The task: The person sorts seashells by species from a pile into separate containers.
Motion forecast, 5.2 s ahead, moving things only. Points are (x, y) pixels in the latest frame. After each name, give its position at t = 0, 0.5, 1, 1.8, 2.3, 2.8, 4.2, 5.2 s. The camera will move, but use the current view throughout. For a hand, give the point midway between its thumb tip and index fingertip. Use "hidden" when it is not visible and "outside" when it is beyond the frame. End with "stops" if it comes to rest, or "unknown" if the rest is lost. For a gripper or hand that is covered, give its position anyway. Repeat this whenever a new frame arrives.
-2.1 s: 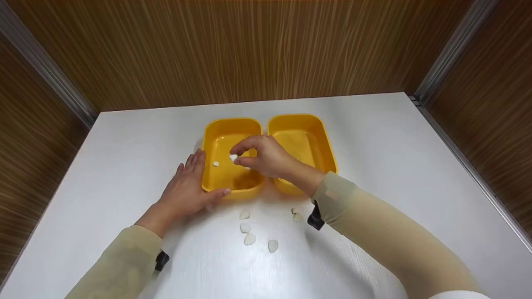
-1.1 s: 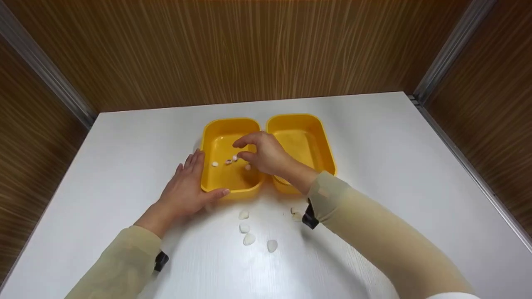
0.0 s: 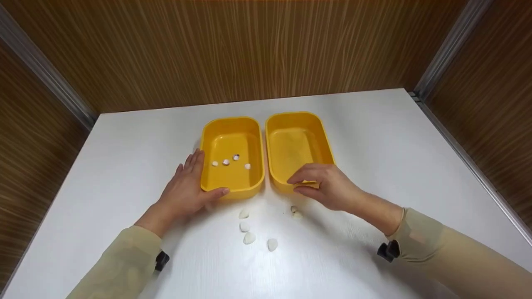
right hand: (296, 187) (303, 205) (301, 208) (299, 208) (299, 210) (299, 211) (302, 213) (306, 211)

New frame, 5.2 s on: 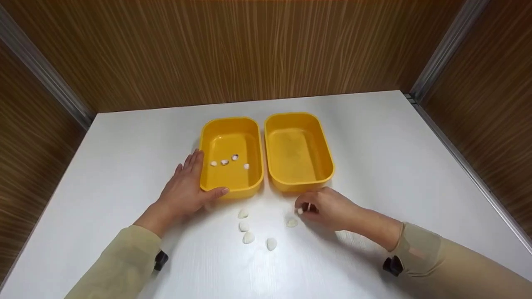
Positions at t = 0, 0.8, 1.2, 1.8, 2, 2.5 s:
small round white shell: (299, 211) (248, 165) (236, 155) (221, 163) (215, 166) (215, 166)
right hand: (305, 210) (254, 165) (240, 154) (234, 151) (237, 147) (265, 133)

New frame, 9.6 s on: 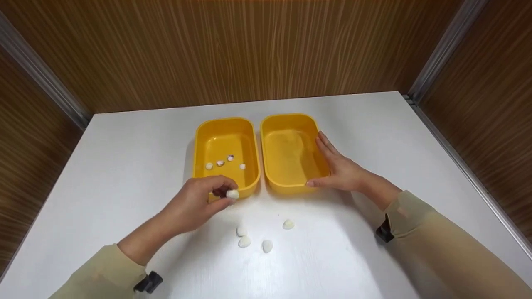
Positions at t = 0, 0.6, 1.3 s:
white clam shell: (233, 194) (266, 142) (285, 136)
left hand: (241, 196) (274, 143) (292, 135)

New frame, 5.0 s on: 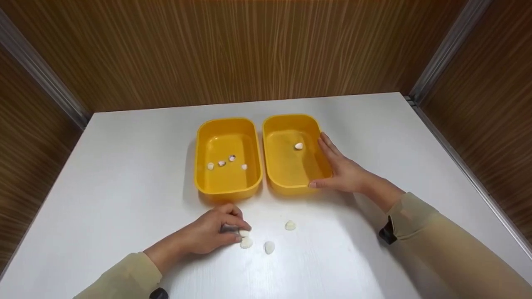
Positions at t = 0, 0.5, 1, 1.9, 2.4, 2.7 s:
white clam shell: (244, 233) (242, 232) (241, 227) (252, 187) (267, 153) hidden
left hand: (250, 233) (249, 233) (249, 229) (261, 189) (275, 154) unknown

